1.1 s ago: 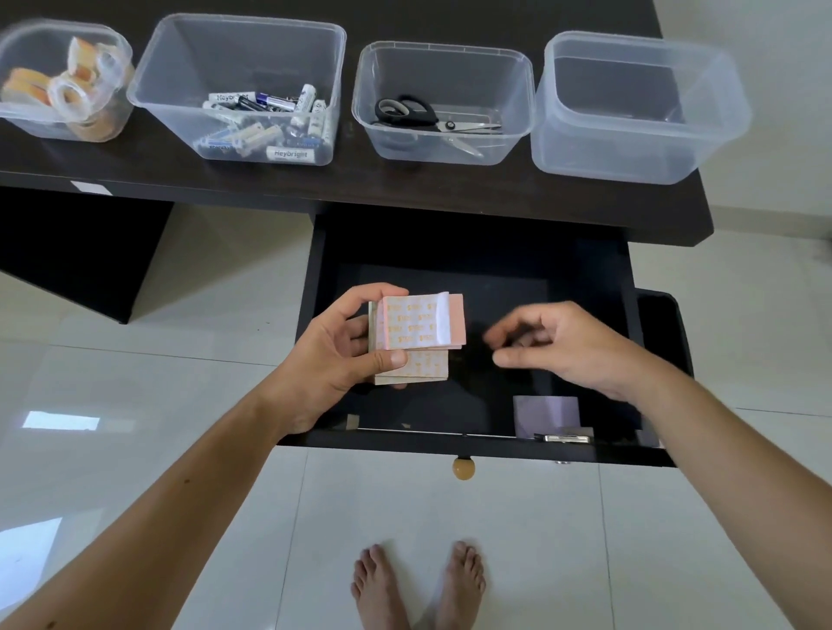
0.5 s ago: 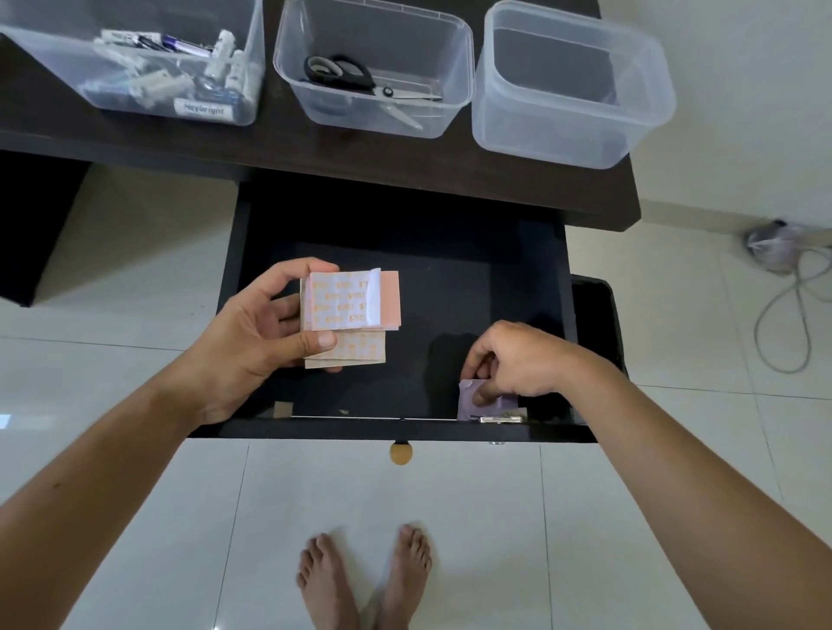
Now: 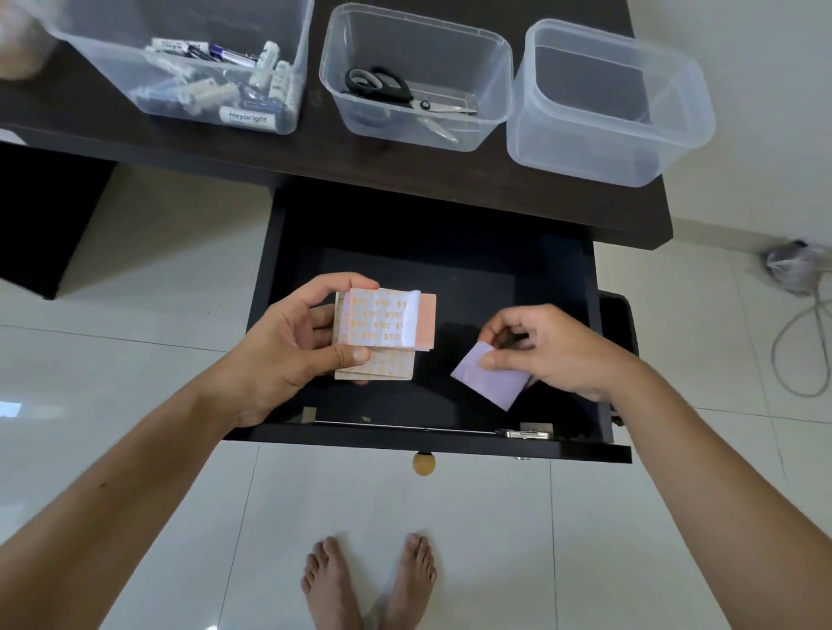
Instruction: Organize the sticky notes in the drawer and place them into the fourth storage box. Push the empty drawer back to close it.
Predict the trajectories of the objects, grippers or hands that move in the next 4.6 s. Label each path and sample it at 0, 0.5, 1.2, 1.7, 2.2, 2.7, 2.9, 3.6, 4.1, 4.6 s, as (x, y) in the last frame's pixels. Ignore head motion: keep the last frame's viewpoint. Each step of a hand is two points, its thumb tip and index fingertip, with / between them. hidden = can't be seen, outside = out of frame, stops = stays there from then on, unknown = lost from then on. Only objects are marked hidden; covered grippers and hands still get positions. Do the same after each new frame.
stack of pastel sticky notes: (381, 333) (371, 346) (377, 314) (524, 172) (674, 53) (587, 120) (578, 125) (605, 111) (597, 110) (597, 110)
purple sticky note pad: (491, 374) (399, 318) (391, 301) (585, 113) outside (612, 78) (597, 85) (622, 68) (617, 73) (617, 73)
left hand: (364, 361)/(371, 292) (367, 361)/(373, 295) (378, 316)/(369, 268) (552, 123)/(473, 83) outside (594, 86)/(596, 96) (582, 86)/(572, 99) (608, 44)/(597, 40) (442, 231)/(434, 202) (370, 459)/(353, 421)
right hand: (484, 364)/(484, 353) (417, 306)/(398, 282) (403, 299)/(421, 243) (588, 125)/(592, 97) outside/(711, 3) (621, 74)/(613, 103) (605, 82)/(602, 118) (649, 41)/(654, 74) (617, 213)/(622, 189) (457, 475)/(467, 421)

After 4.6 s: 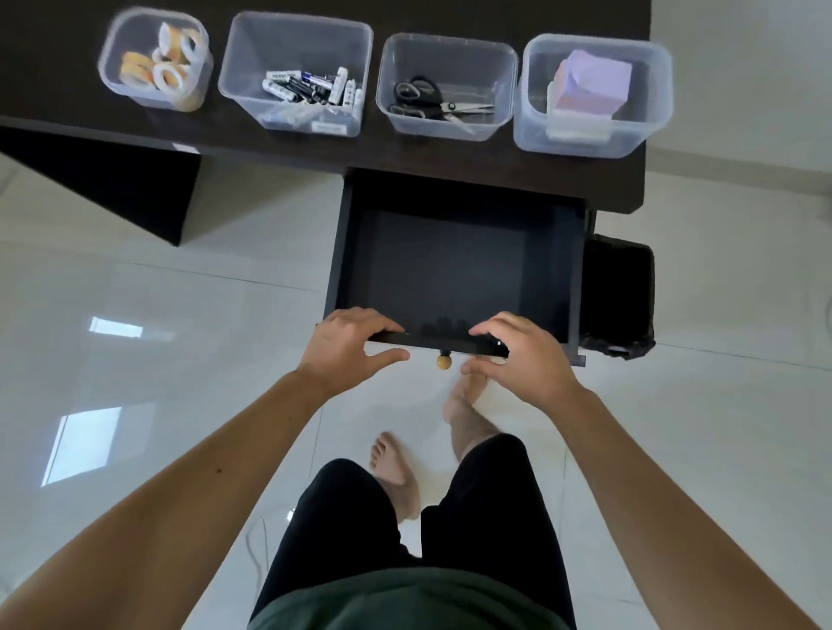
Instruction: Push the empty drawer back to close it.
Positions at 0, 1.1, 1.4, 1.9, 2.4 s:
black drawer with wooden knob: (458, 270) (461, 217) (459, 211) stops
left hand: (407, 352)/(397, 330) (410, 223)/(394, 161) (414, 200)/(390, 172) (392, 183)/(392, 176) (424, 229)/(406, 167)
right hand: (461, 365)/(472, 335) (479, 233)/(526, 184) (481, 209)/(523, 188) (510, 199)/(521, 195) (501, 231)/(516, 184)

